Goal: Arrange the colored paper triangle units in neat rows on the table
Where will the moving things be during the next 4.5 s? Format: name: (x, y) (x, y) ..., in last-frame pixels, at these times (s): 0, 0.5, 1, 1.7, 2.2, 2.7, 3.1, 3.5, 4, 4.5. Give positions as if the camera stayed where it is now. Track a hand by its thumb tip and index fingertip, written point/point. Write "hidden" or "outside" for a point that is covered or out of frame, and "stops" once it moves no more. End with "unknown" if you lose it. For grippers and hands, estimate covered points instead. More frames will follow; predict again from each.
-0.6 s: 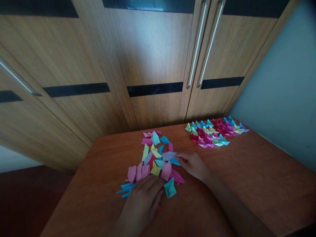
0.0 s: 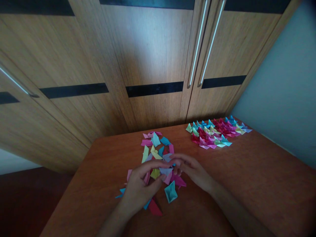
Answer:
lavender paper boat: (166, 172) (168, 174) (165, 167) (234, 134) (231, 138) stops
left hand: (163, 176)/(168, 167) (165, 176)/(171, 170) (157, 171)/(161, 170) (139, 167)/(140, 161) (139, 166)/(139, 161) (140, 167)/(141, 161) (143, 170)/(147, 166) (157, 184)/(160, 177) (151, 178)/(156, 179) (149, 175)/(155, 169)
right hand: (177, 164)/(170, 159) (174, 169)/(170, 167) (174, 169)/(171, 167) (241, 138)/(243, 136) (236, 142)/(239, 142) (238, 140)/(240, 139) (205, 138)/(202, 136) (176, 154)/(172, 154) (177, 154)/(174, 154) (171, 167)/(167, 163)

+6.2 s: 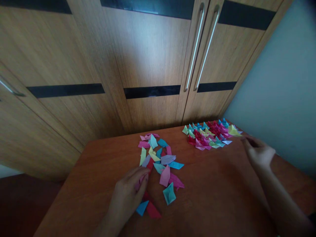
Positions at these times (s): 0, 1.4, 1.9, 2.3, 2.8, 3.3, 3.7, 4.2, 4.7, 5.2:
teal paper boat: (169, 194) (169, 194) (172, 194) (159, 178) (157, 176) (158, 176) (158, 176) (159, 174) (234, 131) (240, 141)
left hand: (145, 177)/(150, 173) (153, 182)/(157, 177) (167, 203)/(170, 197) (152, 184)/(159, 176) (151, 181)/(157, 175) (152, 180)/(156, 175) (152, 178)/(154, 176) (152, 178)/(155, 175) (134, 171)/(136, 167) (133, 169)/(133, 166)

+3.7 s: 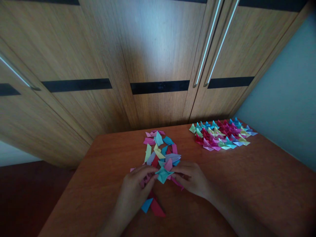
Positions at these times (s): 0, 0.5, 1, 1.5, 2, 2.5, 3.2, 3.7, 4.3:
teal paper boat: (163, 174) (164, 172) (248, 132) (254, 142) (249, 140) stops
left hand: (157, 176)/(159, 173) (156, 175)/(160, 173) (139, 167)/(141, 163) (138, 165)/(138, 162) (135, 162)/(136, 161) (129, 167)/(130, 162) (138, 175)/(142, 169) (136, 174)/(140, 167) (149, 134)/(148, 130)
right hand: (173, 176)/(168, 177) (175, 174)/(169, 172) (256, 137)/(256, 133) (263, 147)/(263, 146) (254, 140)/(255, 145) (231, 139)/(228, 135) (175, 151)/(173, 155) (158, 142)/(157, 141) (159, 148)/(155, 138)

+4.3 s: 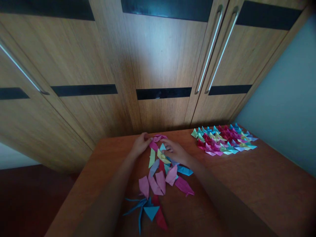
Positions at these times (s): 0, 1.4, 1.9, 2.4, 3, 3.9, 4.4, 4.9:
pink paper boat: (155, 139) (164, 170) (257, 140) (261, 142) (260, 146) stops
pale mint folded paper: (162, 147) (162, 147) (162, 147) (162, 147) (162, 147) (162, 150) (162, 162) (153, 165)
left hand: (152, 138)/(151, 134) (151, 169)/(153, 171) (146, 166)/(144, 158) (142, 165)/(141, 158) (142, 165)/(143, 159) (144, 170)/(147, 168) (156, 176)/(157, 166) (151, 171)/(154, 167)
right hand: (163, 152)/(159, 142) (173, 170)/(171, 172) (260, 145)/(259, 144) (264, 149)/(268, 152) (267, 143)/(267, 143) (163, 149)/(164, 151) (167, 161)/(165, 163) (168, 164)/(165, 165)

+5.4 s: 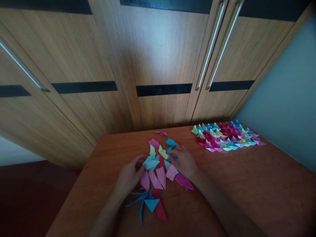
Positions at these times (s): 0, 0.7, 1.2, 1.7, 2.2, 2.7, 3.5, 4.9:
pale mint folded paper: (151, 163) (148, 156) stops
flat pale yellow paper boat: (163, 153) (154, 163) (154, 166) (153, 164) (169, 152) (213, 162) (217, 157) (218, 157)
left hand: (145, 165)/(145, 157) (154, 169)/(154, 163) (156, 169)/(155, 171) (154, 166)/(153, 165) (147, 160)/(149, 162) (145, 159)/(148, 162) (141, 157)/(143, 159) (179, 182)/(177, 168)
right hand: (170, 157)/(169, 157) (163, 167)/(157, 162) (159, 168)/(158, 173) (158, 166)/(159, 166) (178, 149)/(177, 149) (224, 161)/(223, 158) (216, 170)/(215, 160) (192, 161)/(189, 160)

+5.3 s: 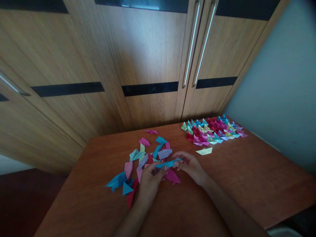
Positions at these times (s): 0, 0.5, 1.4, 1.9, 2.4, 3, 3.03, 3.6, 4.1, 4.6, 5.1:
flat blue paper boat: (167, 164) (168, 167) (222, 149) (218, 149) (219, 147) stops
blue folded paper: (157, 151) (157, 151) (157, 151) (157, 151) (157, 151) (157, 151) (157, 151) (157, 151) (157, 151) (158, 153) (166, 148)
left hand: (168, 167)/(167, 168) (169, 171)/(169, 174) (173, 178)/(177, 182) (173, 178)/(176, 183) (173, 179)/(176, 184) (173, 179)/(177, 184) (173, 179)/(177, 184) (170, 182)/(178, 183) (159, 154)/(162, 147) (163, 145)/(163, 142) (162, 144)/(160, 140)
right hand: (175, 164)/(173, 159) (173, 168)/(173, 170) (227, 147)/(229, 150) (221, 155)/(219, 149) (221, 154)/(218, 148) (204, 153)/(199, 147) (202, 153)/(197, 148) (179, 154)/(173, 149) (178, 156)/(171, 151) (178, 155)/(172, 151) (176, 156)/(171, 154)

